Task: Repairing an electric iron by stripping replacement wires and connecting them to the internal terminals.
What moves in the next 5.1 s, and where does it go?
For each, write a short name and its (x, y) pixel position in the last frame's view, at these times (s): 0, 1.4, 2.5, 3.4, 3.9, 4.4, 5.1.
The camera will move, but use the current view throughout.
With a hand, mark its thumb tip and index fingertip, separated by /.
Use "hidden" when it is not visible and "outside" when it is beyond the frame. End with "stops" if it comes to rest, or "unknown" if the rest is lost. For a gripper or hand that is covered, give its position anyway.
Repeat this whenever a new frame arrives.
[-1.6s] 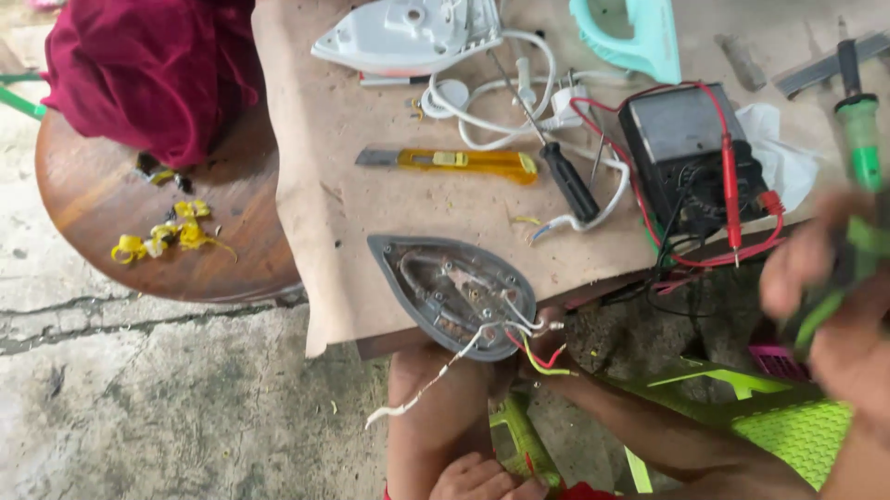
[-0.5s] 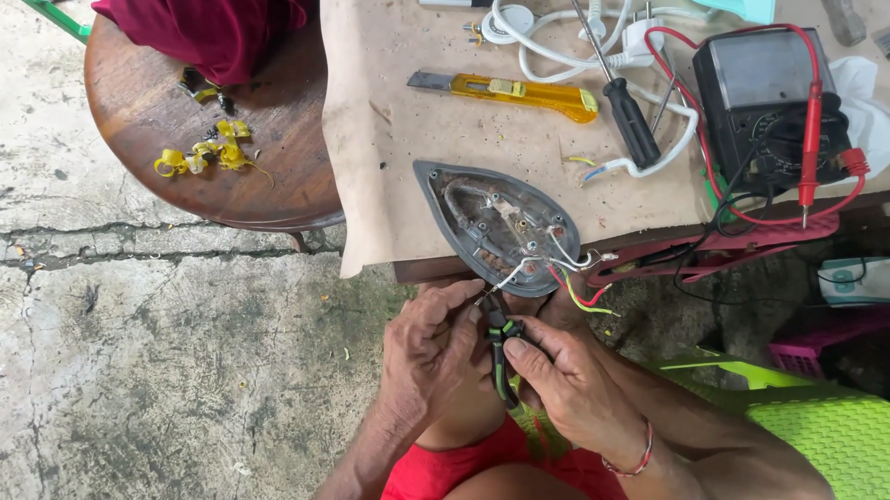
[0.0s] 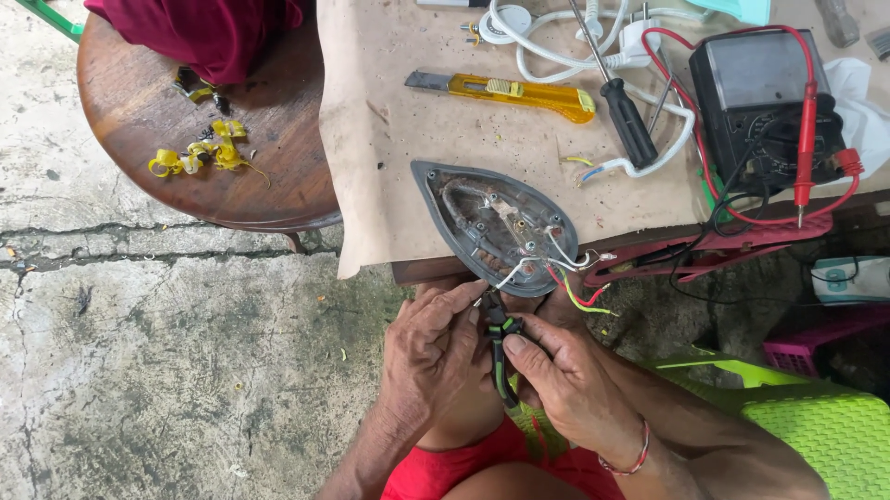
green and black cutting pliers: (501, 337) (507, 346) (523, 384) (521, 134) (535, 142) stops
white sleeved wire: (495, 287) (500, 287) (476, 309) (476, 309) (468, 309) (490, 295) (490, 292)
left hand: (469, 311)/(482, 285) (490, 300)/(492, 296) (463, 233)/(458, 238) (437, 115)/(412, 131) (482, 325)/(466, 305) (481, 319)/(483, 300) (477, 313)/(480, 297)
right hand: (505, 336)/(473, 330) (501, 338)/(493, 364) (537, 409)/(506, 384) (521, 156)/(516, 119) (631, 377)/(619, 376) (507, 320)/(490, 308) (513, 328)/(502, 292)

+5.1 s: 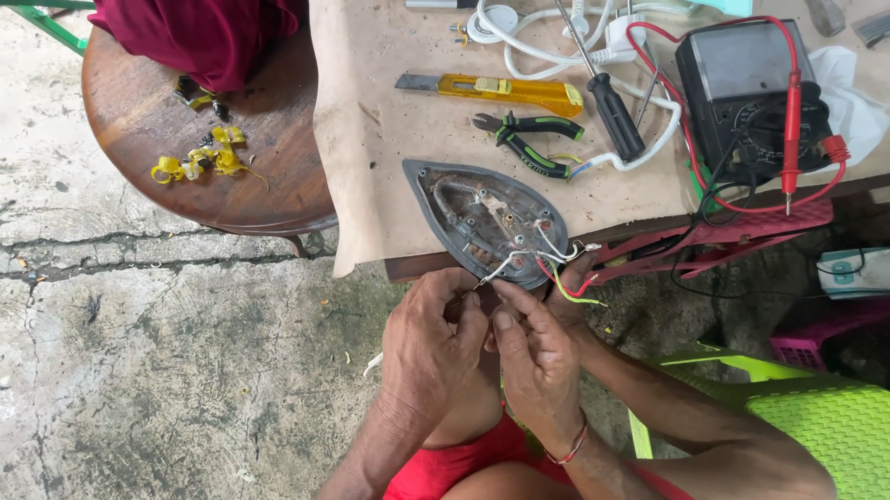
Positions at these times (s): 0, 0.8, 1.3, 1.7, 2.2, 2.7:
gray iron soleplate: (487, 222) (487, 222) (487, 222) (487, 222) (491, 202) (486, 191)
white sleeved wire: (481, 283) (480, 286) (484, 282) (484, 283) (466, 293) (481, 283)
left hand: (469, 304)/(473, 288) (470, 304)/(468, 296) (473, 291)/(475, 289) (473, 293)/(476, 297) (454, 315)/(442, 294) (475, 303)/(474, 285)
right hand: (504, 318)/(494, 283) (497, 323)/(489, 282) (498, 318)/(488, 279) (494, 317)/(481, 276) (533, 261)/(538, 248) (521, 269)/(517, 254)

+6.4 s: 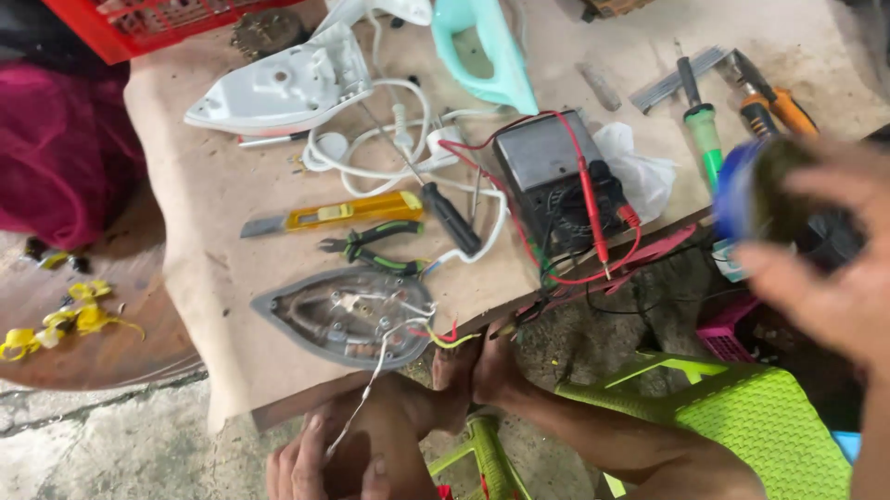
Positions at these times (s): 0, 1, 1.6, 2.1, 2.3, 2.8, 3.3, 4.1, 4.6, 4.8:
white sleeved wire: (362, 400) (359, 428) (359, 428) (359, 428) (359, 428) (359, 428) (359, 428) (359, 428) (359, 428) (364, 417)
round blue flux tin: hidden (253, 251) (261, 249) (276, 253) (296, 273) (309, 287) (324, 292) (292, 199) stops
black-handled screwdriver: (430, 192) (430, 192) (441, 194) (494, 295) (482, 381) (487, 423) (526, 386) (605, 403) (561, 470) (533, 455)
left hand: (373, 454)/(316, 422) (228, 343)/(184, 290) (286, 279)/(224, 216) (306, 294)/(185, 207) (323, 313)/(207, 225) (331, 322)/(235, 249) (342, 328)/(249, 255) (305, 221)/(256, 152) (359, 438)/(327, 405) (357, 443)/(333, 424)

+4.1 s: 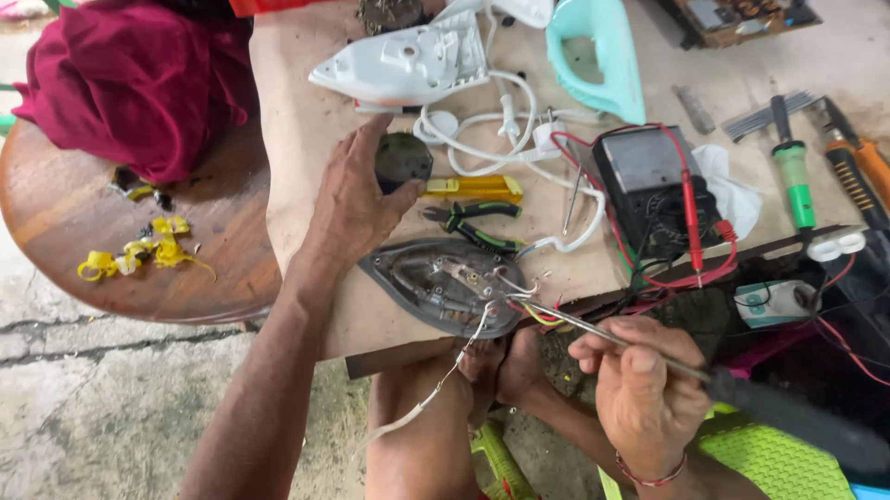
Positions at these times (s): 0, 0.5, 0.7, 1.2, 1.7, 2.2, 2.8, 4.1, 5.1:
white sleeved wire: (437, 392) (437, 392) (443, 379) (451, 380) (453, 382) (455, 383) stops
black-handled screwdriver: (723, 385) (616, 462) (604, 439) (601, 423) (581, 476) (550, 475) (560, 482) (486, 199) (665, 211)
left hand: (417, 184)/(387, 111) (457, 391)/(429, 356) (444, 400)/(425, 377) (441, 402)/(434, 405) (443, 406)/(434, 411) (446, 407)/(440, 416) (445, 409)/(439, 412) (453, 423)/(443, 410) (448, 427)/(438, 417)
right hand: (638, 350)/(622, 332) (551, 404)/(534, 387) (539, 399)/(536, 388) (537, 390)/(532, 384) (523, 420)/(524, 404) (511, 421)/(502, 414) (517, 421)/(509, 418) (446, 181)/(446, 176) (567, 209)/(567, 211)

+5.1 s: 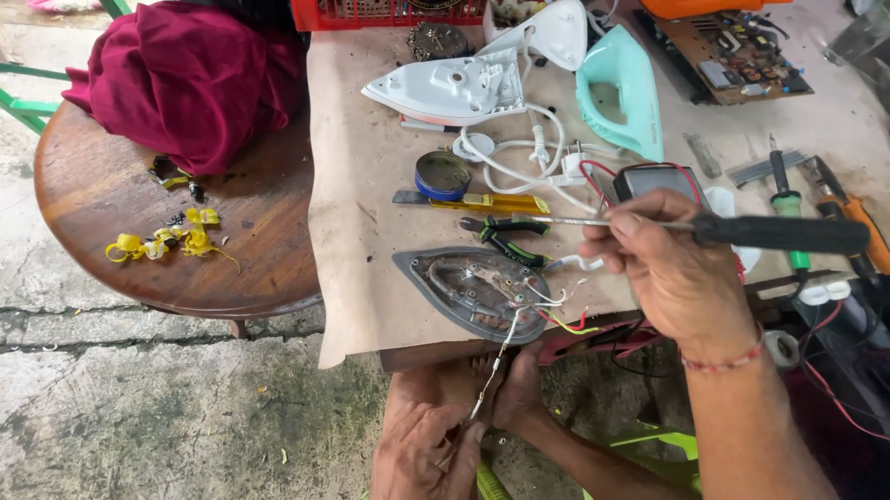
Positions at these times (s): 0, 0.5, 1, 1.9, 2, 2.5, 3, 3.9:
black-handled screwdriver: (706, 229) outside outside outside outside (624, 420) (633, 424) (633, 425)
right hand: (612, 224)/(612, 225) (578, 463)/(589, 450) (548, 451)/(555, 439) (545, 457)/(552, 444) (546, 458)/(554, 446) (574, 409)/(576, 413) (579, 403)/(577, 405) (581, 407)/(583, 406)

